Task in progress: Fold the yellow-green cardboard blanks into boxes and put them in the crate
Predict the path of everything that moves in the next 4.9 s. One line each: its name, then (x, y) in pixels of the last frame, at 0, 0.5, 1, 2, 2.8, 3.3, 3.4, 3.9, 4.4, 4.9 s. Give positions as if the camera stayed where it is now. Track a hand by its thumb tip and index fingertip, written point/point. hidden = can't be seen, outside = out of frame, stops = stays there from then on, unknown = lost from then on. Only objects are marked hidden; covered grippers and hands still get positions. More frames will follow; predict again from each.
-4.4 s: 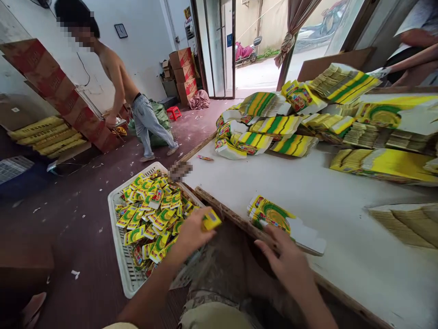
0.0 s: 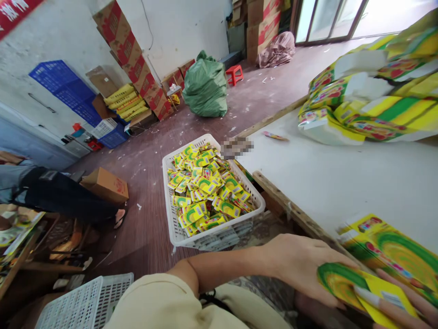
yellow-green cardboard box: (363, 291) (259, 202) hidden hidden hidden hidden hidden hidden hidden hidden
yellow-green cardboard box: (396, 253) (396, 253) (415, 248) (401, 272) outside hidden outside outside hidden (313, 186)
left hand: (350, 310)/(362, 273) (260, 220)/(258, 199) (304, 246)/(305, 228) (341, 238)/(345, 226) (349, 288)/(375, 251) (348, 314)/(385, 296) (346, 311)/(382, 290) (327, 272)/(349, 255) (318, 276)/(351, 265) (237, 192)/(226, 174)

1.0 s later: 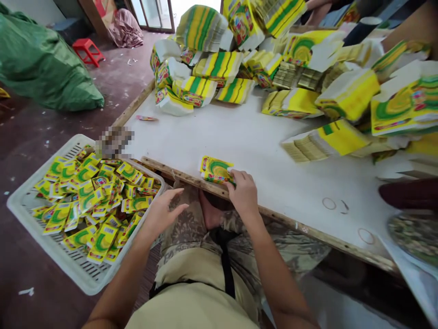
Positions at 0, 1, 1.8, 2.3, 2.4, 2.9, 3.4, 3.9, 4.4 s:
yellow-green cardboard box: (218, 169) (195, 199) (210, 202) (224, 227) (217, 221) (203, 207) (204, 229) (34, 209) (34, 209)
yellow-green cardboard box: hidden (230, 176) (230, 176) (230, 176) (230, 176) (230, 176) (230, 176) (230, 176) (220, 170)
left hand: (186, 204)/(184, 190) (181, 193)/(190, 178) (205, 214)/(205, 184) (210, 227)/(215, 205) (210, 226)/(214, 202) (199, 211)/(202, 193) (196, 218)/(204, 198) (131, 194)/(112, 183) (173, 197)/(172, 187)
right hand: (228, 180)/(226, 173) (198, 214)/(202, 199) (214, 211)/(213, 199) (215, 205)/(208, 189) (211, 210)/(206, 189) (209, 209)/(206, 189) (205, 218)/(205, 202) (220, 177)/(221, 165) (226, 179)/(222, 169)

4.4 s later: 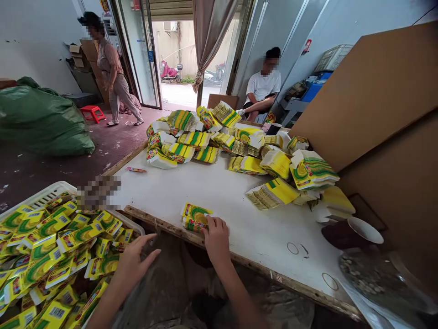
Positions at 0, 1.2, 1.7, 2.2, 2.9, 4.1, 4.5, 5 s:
yellow-green cardboard box: (197, 217) (148, 255) (167, 260) (187, 269) (183, 258) (77, 241) stops
yellow-green cardboard box: hidden (183, 231) (183, 231) (183, 231) (183, 231) (158, 239) (176, 240) (185, 254)
left hand: (156, 248)/(155, 237) (171, 243)/(174, 237) (191, 279)/(185, 236) (198, 293)/(195, 250) (187, 276)/(184, 247) (161, 232)/(173, 227) (174, 237)/(176, 233) (187, 281)/(184, 240)
right hand: (206, 227)/(203, 218) (188, 252)/(192, 249) (195, 259)/(201, 234) (195, 259)/(188, 236) (194, 266)/(190, 258) (177, 261)/(183, 239) (188, 249)/(186, 247) (193, 260)/(192, 249)

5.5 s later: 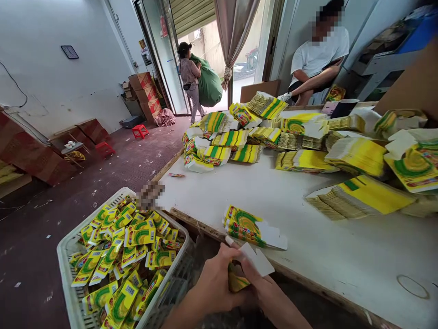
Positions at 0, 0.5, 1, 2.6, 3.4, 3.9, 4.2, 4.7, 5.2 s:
yellow-green cardboard box: (246, 268) (233, 255) (230, 263) (137, 256) stops
yellow-green cardboard box: (252, 227) (252, 227) (252, 227) (212, 241) (233, 258) (243, 264) (237, 263) (228, 259) (225, 257)
left hand: (244, 295)/(241, 256) (230, 276)/(226, 246) (228, 283)/(228, 252) unknown
right hand: (244, 257)/(228, 243) (238, 262)/(228, 244) (235, 275)/(229, 269) (219, 262)/(218, 245) (247, 263)/(254, 236) (238, 254)/(229, 241) (234, 263)/(227, 243) (235, 269)/(227, 255) (230, 270)/(223, 252)

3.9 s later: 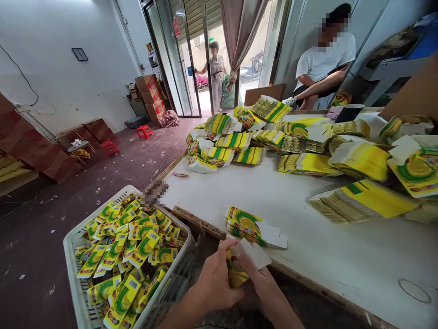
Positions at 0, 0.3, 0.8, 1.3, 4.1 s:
yellow-green cardboard box: (245, 261) (238, 260) (230, 256) (228, 254) hidden
yellow-green cardboard box: (254, 228) (254, 228) (254, 228) (254, 228) (232, 236)
left hand: (239, 290)/(237, 244) (240, 284)/(239, 254) (228, 277)/(227, 249) (225, 274)/(227, 244) unknown
right hand: (241, 250)/(231, 238) (236, 259)/(230, 240) (237, 265)/(230, 252) (232, 265)/(226, 249) (227, 256)/(229, 240)

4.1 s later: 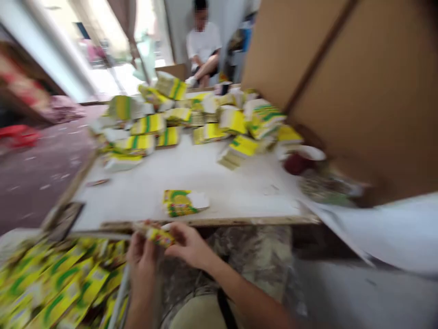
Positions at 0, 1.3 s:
yellow-green cardboard box: (157, 236) (180, 251)
right hand: (158, 258)/(160, 238) (177, 255)/(169, 234)

